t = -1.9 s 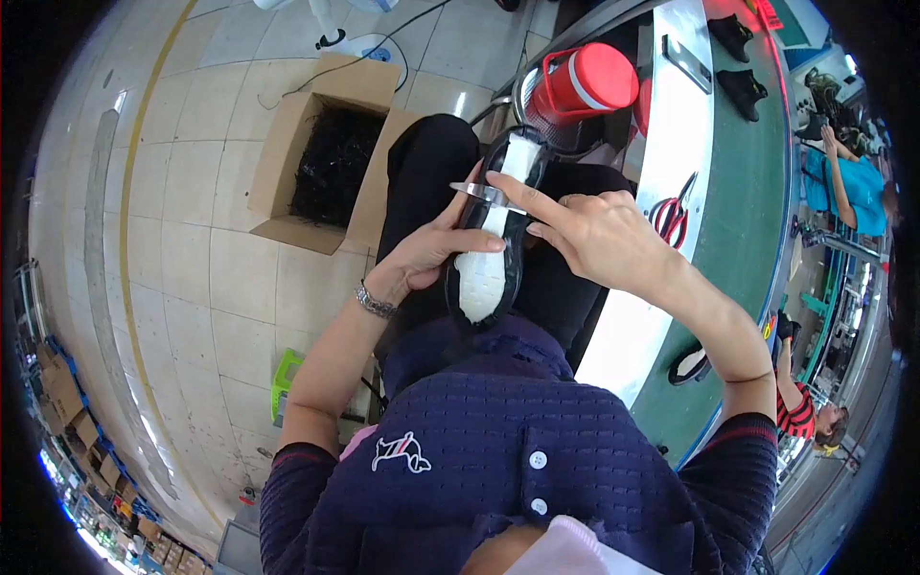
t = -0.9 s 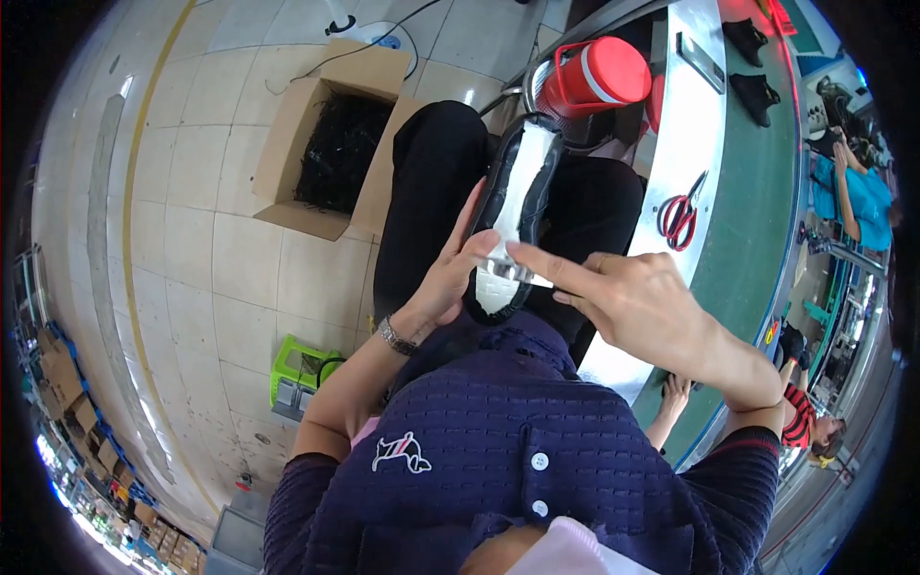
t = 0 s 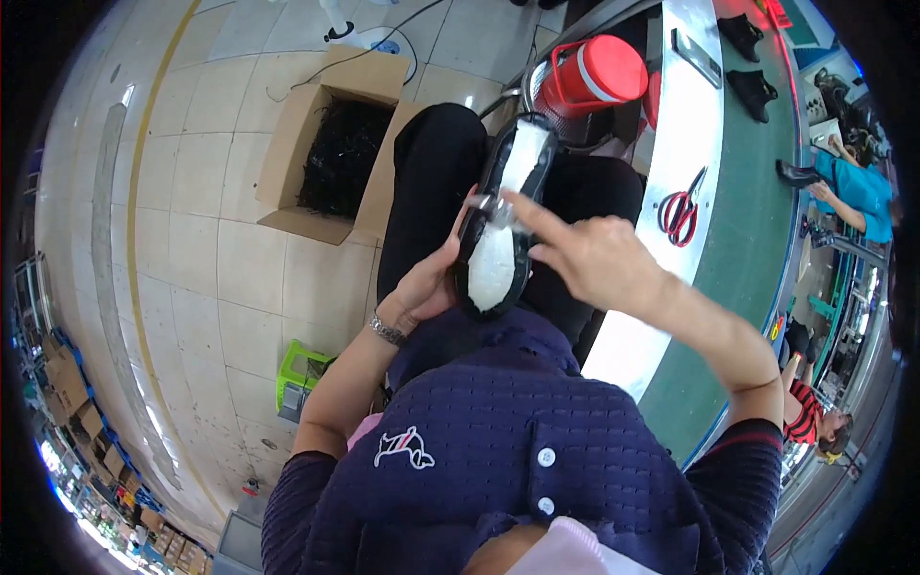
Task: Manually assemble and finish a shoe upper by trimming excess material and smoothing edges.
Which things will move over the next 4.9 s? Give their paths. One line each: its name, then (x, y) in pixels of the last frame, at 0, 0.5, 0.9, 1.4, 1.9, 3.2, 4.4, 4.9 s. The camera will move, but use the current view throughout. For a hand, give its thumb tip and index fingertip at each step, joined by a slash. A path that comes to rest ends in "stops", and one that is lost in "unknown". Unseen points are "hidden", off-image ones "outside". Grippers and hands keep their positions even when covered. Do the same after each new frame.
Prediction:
black ankle boot with white insole: (506, 213) (508, 210) (509, 209) (505, 207) (499, 225) (521, 203) (498, 261) (500, 218)
green-handled lasting pliers: (520, 223) (511, 257) (514, 302) (516, 273) (512, 172) (638, 259) (584, 326) (638, 298)
left hand: (461, 241)/(484, 209) (518, 292)/(485, 214) (513, 298)/(477, 207) (519, 309)/(488, 228) (513, 248)/(487, 196) (547, 272)/(521, 151) (504, 208)/(522, 217) (516, 166)/(560, 209)
right hand: (548, 252)/(505, 195) (551, 273)/(470, 252) (535, 313)/(462, 310) (547, 280)/(474, 271) (554, 222)/(499, 166) (633, 262)/(622, 250) (569, 310)/(572, 342) (615, 305)/(639, 281)

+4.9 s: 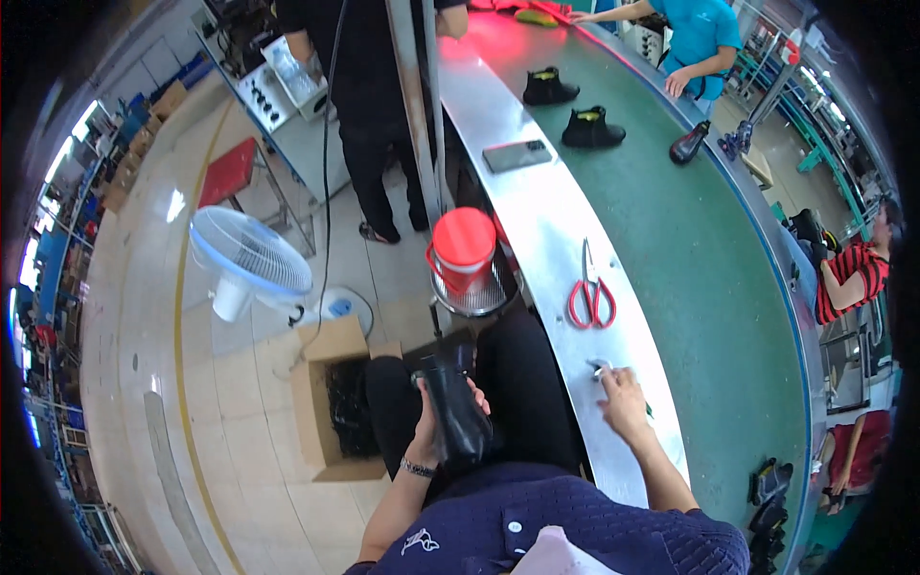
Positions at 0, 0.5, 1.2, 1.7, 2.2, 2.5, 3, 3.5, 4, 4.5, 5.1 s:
black ankle boot with white insole: (454, 410) (524, 352) (714, 314) stops
black ankle boot with white insole: (591, 131) (591, 131) (591, 131) (595, 129) (623, 194) (554, 349) (448, 399) (407, 424) (460, 418) (462, 414) (396, 414)
green-handled lasting pliers: (615, 382) (612, 380) (612, 380) (612, 380) (612, 380) (612, 380) (612, 380) (612, 375) (591, 385) (591, 385) (612, 389)
left hand: (424, 379)/(474, 385) (464, 373)/(495, 363) (416, 517)/(472, 501) (442, 446)/(507, 444) (503, 408)/(515, 367) (537, 434)/(531, 312) (472, 464)/(415, 372) (388, 426)/(395, 414) (483, 474)/(412, 387) (474, 425)/(445, 389) (380, 411)/(403, 390)
right hand: (601, 402)/(605, 369) (566, 375)/(569, 335) (619, 229)/(621, 220) (564, 132)/(575, 121) (643, 147)/(642, 147) (577, 253)/(565, 256) (579, 366)/(588, 337) (614, 392)/(622, 368) (494, 426)/(495, 420) (492, 422)/(511, 423) (532, 385)/(532, 357)

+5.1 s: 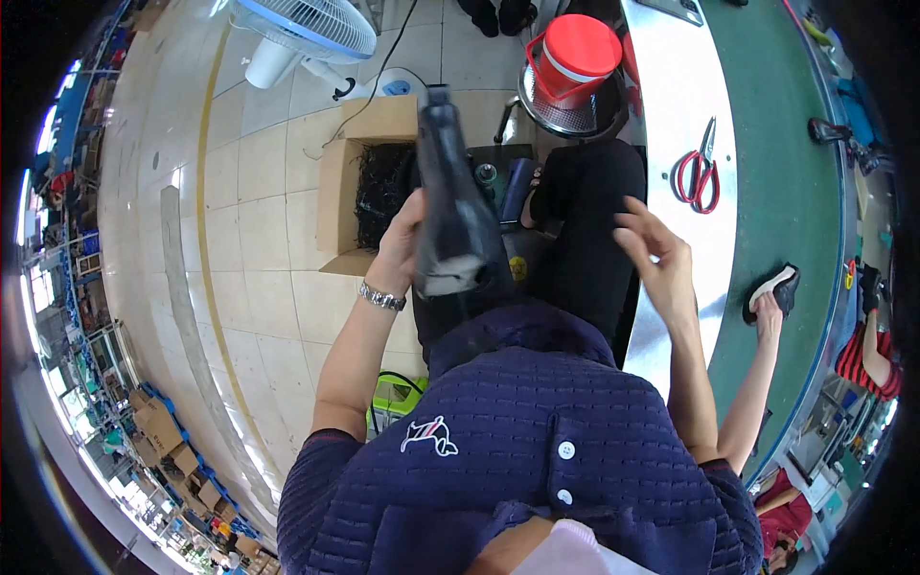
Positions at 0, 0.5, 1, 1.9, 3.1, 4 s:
black ankle boot with white insole: (453, 216) (473, 240) (475, 223) (434, 197) (450, 210) (459, 215)
green-handled lasting pliers: (677, 285) (676, 291) (571, 228) (546, 205) (549, 174) (550, 134)
short black string: hidden (472, 205) (492, 201) (492, 201) (503, 203) (501, 198)
left hand: (432, 206)/(463, 187) (466, 211)/(511, 219) (446, 175)/(460, 164) (470, 173)/(466, 155) (475, 196)/(481, 162) (471, 191)/(478, 163)
right hand: (620, 239)/(628, 208) (665, 302)/(680, 292) (573, 255)/(572, 196) (539, 232)/(540, 176) (569, 208)/(536, 132) (526, 181)/(513, 101)

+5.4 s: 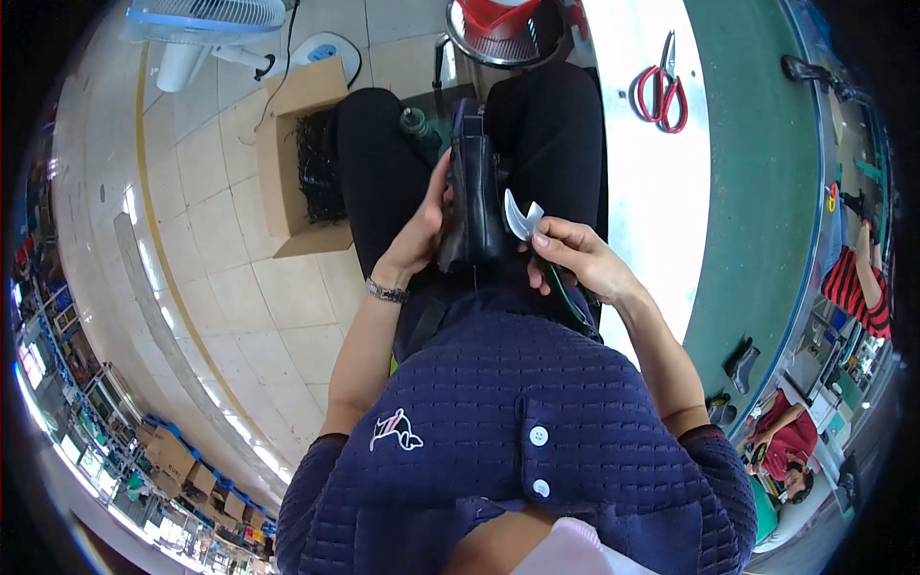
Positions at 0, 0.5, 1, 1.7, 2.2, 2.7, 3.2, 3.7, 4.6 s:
black ankle boot with white insole: (471, 201) (486, 221) (486, 202) (406, 158) (400, 189) (426, 178) (418, 182) (409, 183) (477, 58)
green-handled lasting pliers: (546, 259) (534, 292) (560, 270) (634, 233) (634, 233) (634, 233) (634, 233) (634, 233) (690, 204)
red-handled scissors: (661, 89) (661, 89) (661, 89) (663, 89) (623, 144) (479, 228) (564, 176) (648, 85) (648, 85)
short black string: hidden hidden hidden (393, 177) (384, 138) (408, 138) (397, 126) (180, 209) hidden
left hand: (443, 225)/(447, 147) (493, 176)/(488, 172) (470, 198)/(465, 150) (395, 198)/(389, 148) (383, 149)/(402, 148) (399, 173)/(391, 157) (390, 140)/(383, 127) (193, 193)/(184, 182) (496, 31)/(484, 18)
right hand: (534, 237)/(522, 246) (529, 270)/(548, 307) (542, 255)/(560, 291) (649, 102)/(670, 100) (623, 148)/(597, 148) (510, 214)/(501, 273) (550, 186)/(557, 209) (651, 107)/(668, 97) (639, 195)/(636, 171)

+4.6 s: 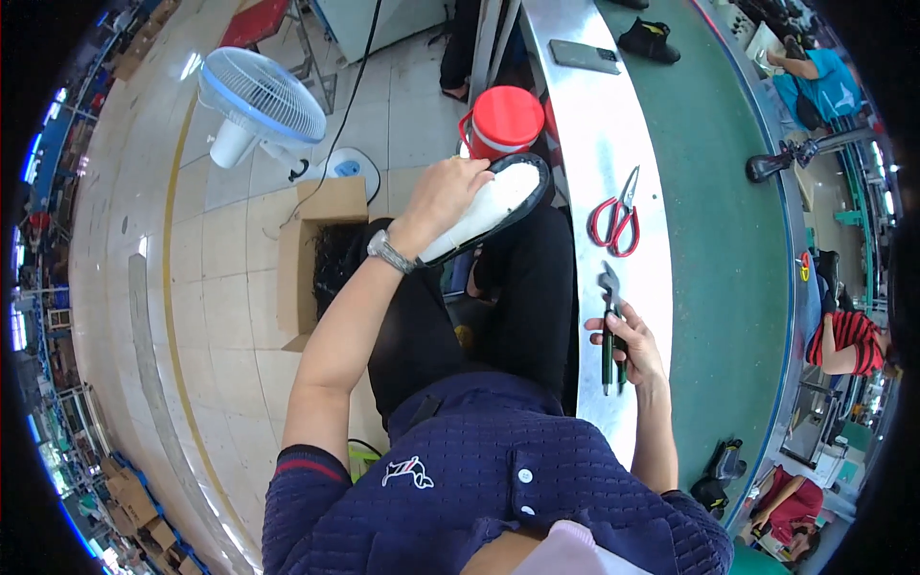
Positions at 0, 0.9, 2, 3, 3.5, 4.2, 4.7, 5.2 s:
black ankle boot with white insole: (482, 208) (482, 234) (479, 226) (474, 225) (476, 220) (460, 223) (458, 225) (471, 261)
green-handled lasting pliers: (612, 319) (536, 249) (449, 219) (373, 232) (350, 257) (339, 243) (364, 251) (342, 260)
left hand: (497, 184)/(489, 171) (493, 265)/(492, 211) (500, 253)/(493, 211) (469, 254)/(460, 215) (466, 241)/(453, 208) (459, 257)/(435, 207) (454, 262)/(403, 198) (435, 294)/(380, 214)
right hand: (608, 316)/(608, 295) (549, 268)/(539, 221) (536, 230)/(532, 173) (515, 245)/(494, 184) (515, 240)/(497, 185) (491, 237)/(477, 180) (475, 249)/(457, 191) (537, 264)/(532, 217)

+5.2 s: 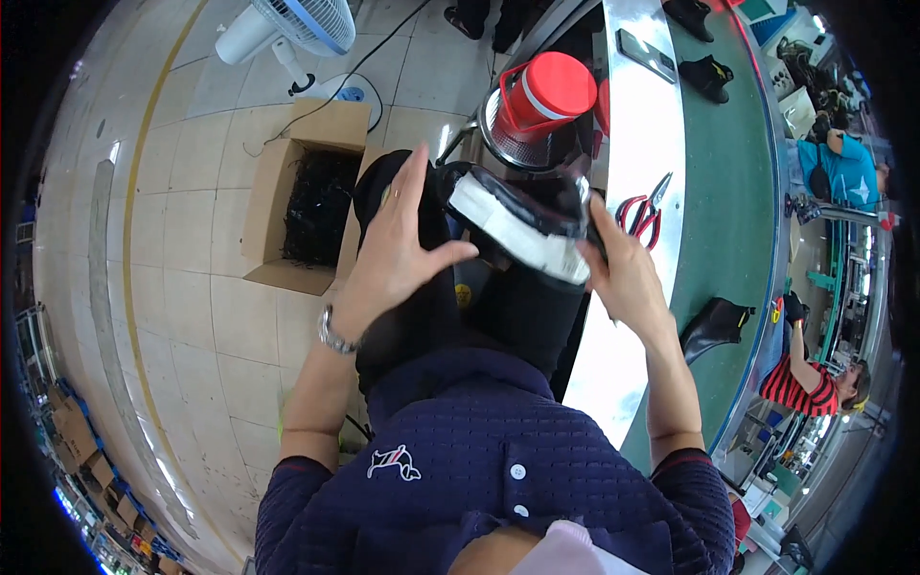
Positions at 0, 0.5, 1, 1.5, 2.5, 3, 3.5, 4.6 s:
black ankle boot with white insole: (520, 227) (440, 252) (463, 261) (464, 263) (457, 262) (460, 261) (467, 258) (457, 259)
green-handled lasting pliers: (589, 218) (487, 276) (483, 292) (482, 271) (468, 233) (496, 255) (487, 314) (469, 284)
left hand: (467, 253)/(433, 146) (402, 259)/(398, 253) (434, 285)/(428, 249) (457, 244)/(448, 204) (459, 268)/(446, 212) (426, 250)/(440, 218) (429, 269)/(444, 231) (418, 295)/(441, 250)
right hand: (585, 248)/(592, 199) (506, 310)/(484, 251) (513, 316)/(460, 264) (523, 288)/(449, 236) (489, 257)/(444, 205) (521, 280)/(477, 232) (532, 310)/(465, 299) (505, 299)/(448, 256)

